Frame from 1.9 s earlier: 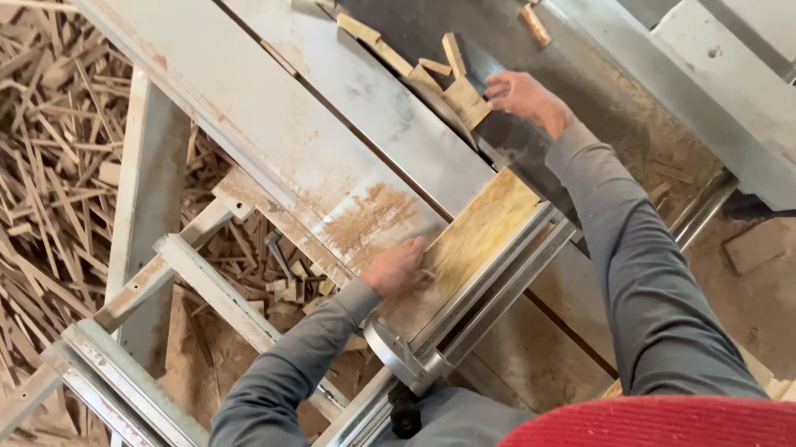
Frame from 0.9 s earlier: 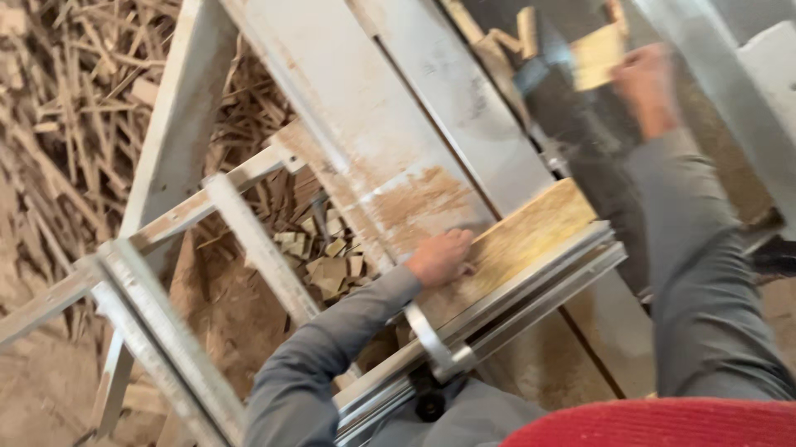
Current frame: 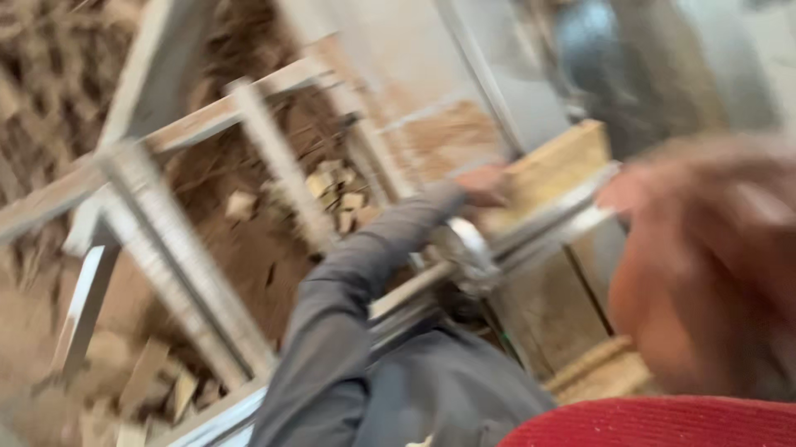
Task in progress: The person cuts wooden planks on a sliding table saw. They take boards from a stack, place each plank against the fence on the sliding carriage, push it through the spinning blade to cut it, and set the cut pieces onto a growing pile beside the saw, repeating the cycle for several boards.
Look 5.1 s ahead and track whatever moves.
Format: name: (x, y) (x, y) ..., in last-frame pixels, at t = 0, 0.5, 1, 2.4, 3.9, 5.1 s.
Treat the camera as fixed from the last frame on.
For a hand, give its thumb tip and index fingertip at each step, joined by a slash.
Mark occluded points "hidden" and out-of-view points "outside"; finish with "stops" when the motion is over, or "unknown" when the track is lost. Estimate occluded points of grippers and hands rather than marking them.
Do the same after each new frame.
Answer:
yellowish wooden planks: (542, 178) (624, 191) (673, 410) (698, 434) outside outside
left hand: (517, 206)/(520, 171) (582, 182)/(588, 154) (630, 385)/(635, 355) (623, 394)/(609, 374) outside outside
right hand: (665, 228)/(613, 188) outside (621, 441)/(626, 425) outside outside outside

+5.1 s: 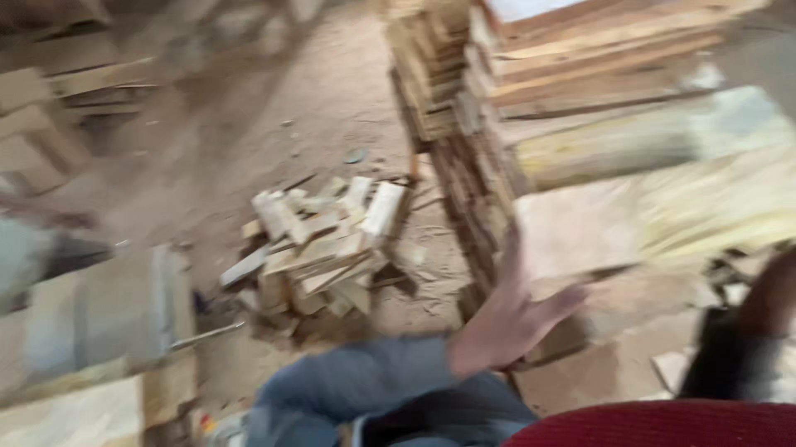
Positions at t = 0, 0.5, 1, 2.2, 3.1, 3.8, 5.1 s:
left hand: (572, 297)/(521, 222) (521, 211)/(485, 173) outside outside outside outside outside

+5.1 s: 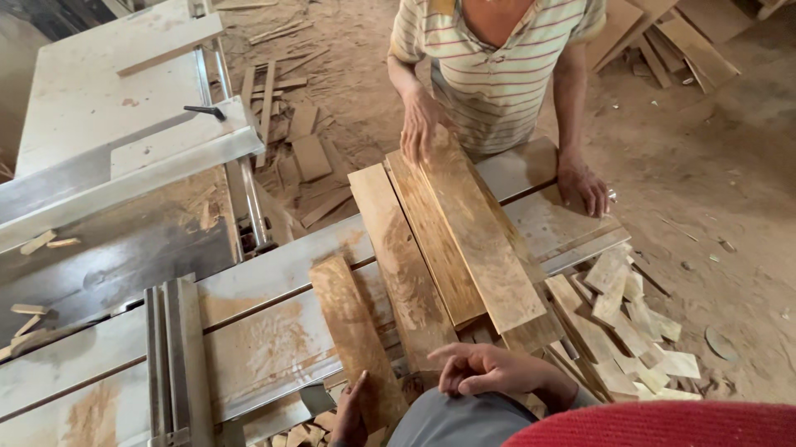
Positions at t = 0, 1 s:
right hand: (461, 394)/(429, 358) (426, 293)/(430, 278)

